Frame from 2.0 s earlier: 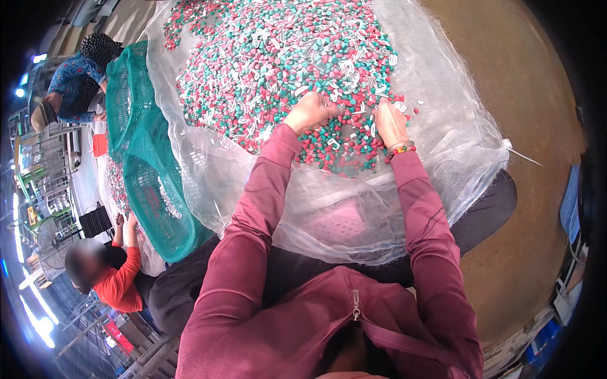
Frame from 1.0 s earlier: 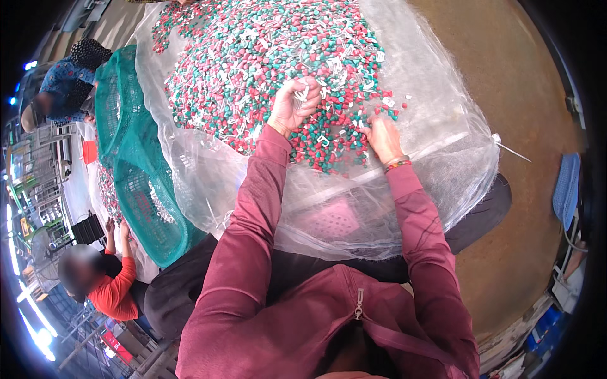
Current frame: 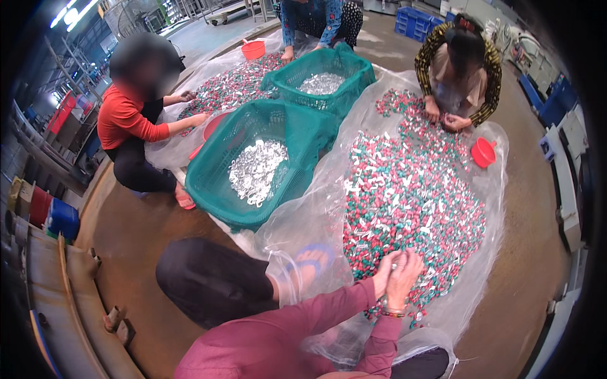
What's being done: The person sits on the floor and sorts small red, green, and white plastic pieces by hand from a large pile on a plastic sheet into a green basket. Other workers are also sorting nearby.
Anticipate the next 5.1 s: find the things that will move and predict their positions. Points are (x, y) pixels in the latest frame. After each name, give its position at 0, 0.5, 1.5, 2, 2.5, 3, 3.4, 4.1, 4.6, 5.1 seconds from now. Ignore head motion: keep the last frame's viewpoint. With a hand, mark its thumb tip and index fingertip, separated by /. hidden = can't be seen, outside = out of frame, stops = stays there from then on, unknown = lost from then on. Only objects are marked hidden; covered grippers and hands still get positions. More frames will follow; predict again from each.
handful of small silver-white pieces: (395, 266) (331, 63) hidden hidden hidden hidden hidden hidden hidden hidden
handful of small silver-white pieces: (397, 266) (331, 63) hidden hidden hidden hidden hidden hidden hidden hidden
handful of small silver-white pieces: hidden hidden hidden (415, 278) (400, 270) hidden hidden (418, 271) (419, 260) (419, 247)
handful of small silver-white pieces: hidden hidden (400, 292) (422, 315) (421, 309) (420, 302) (417, 309) (427, 317) hidden hidden
left hand: (398, 250)/(410, 251) (323, 78)/(340, 81) (401, 287)/(403, 286) (433, 271)/(421, 280) (409, 268)/(407, 272) (401, 295)/(402, 289) (401, 292)/(402, 289) (429, 264)/(428, 274) (416, 279)/(419, 278) (427, 238)/(417, 248)
right hand: (404, 256)/(408, 251) (450, 261)/(459, 250) (399, 297)/(409, 293) (431, 308)/(428, 307) (401, 288)/(402, 290) (418, 302)/(417, 306) (420, 307)/(419, 306) (437, 308)/(432, 301) (437, 304)/(432, 306) (397, 290)/(398, 290)

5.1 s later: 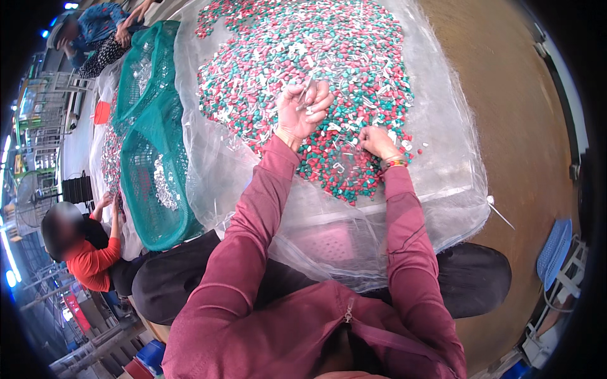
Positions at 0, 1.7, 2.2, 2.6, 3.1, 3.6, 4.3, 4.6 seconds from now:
handful of small silver-white pieces: (305, 98) hidden hidden (269, 97) hidden hidden (267, 113) (269, 115)
handful of small silver-white pieces: hidden (393, 127) (395, 141) (384, 135) (368, 127) (348, 118) hidden hidden
left hand: (301, 83)/(305, 100) (344, 170)/(342, 165) (354, 143)/(350, 143) (269, 77)/(270, 90) (300, 142)/(288, 143) (288, 132)/(273, 133) (269, 100)/(273, 100) (265, 106)/(271, 113)
right hand: (362, 142)/(364, 141) (392, 110)/(385, 116) (392, 126)/(387, 131) (329, 118)/(329, 110) (353, 117)/(357, 119) (337, 99)/(339, 111) (322, 143)/(317, 141) (348, 126)/(341, 115)

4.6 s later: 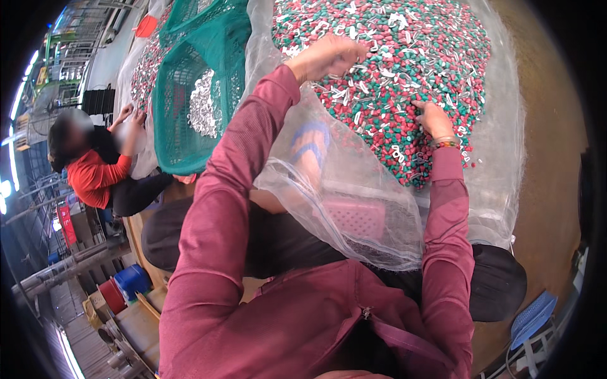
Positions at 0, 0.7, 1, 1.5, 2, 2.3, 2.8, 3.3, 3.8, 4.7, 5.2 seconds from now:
handful of small silver-white pieces: (356, 67) (361, 73) hidden hidden hidden (359, 95) hidden hidden hidden hidden hidden
left hand: (358, 57)/(360, 66) (375, 59)/(372, 71) (389, 102)/(378, 101) (375, 98)/(371, 89) (369, 82)/(361, 88) (376, 95)/(378, 103) (373, 114)/(369, 114) (383, 108)/(380, 113) (376, 96)/(377, 91) (386, 104)/(378, 93) (395, 119)/(391, 110)
right hand: (418, 111)/(414, 98) (406, 112)/(407, 110) (405, 110)/(404, 111) (474, 85)/(467, 92) (373, 123)/(374, 120) (396, 110)/(397, 112) (400, 102)/(404, 112) (395, 128)/(394, 124) (422, 100)/(423, 100) (417, 137)/(415, 112) (413, 135)/(404, 128)

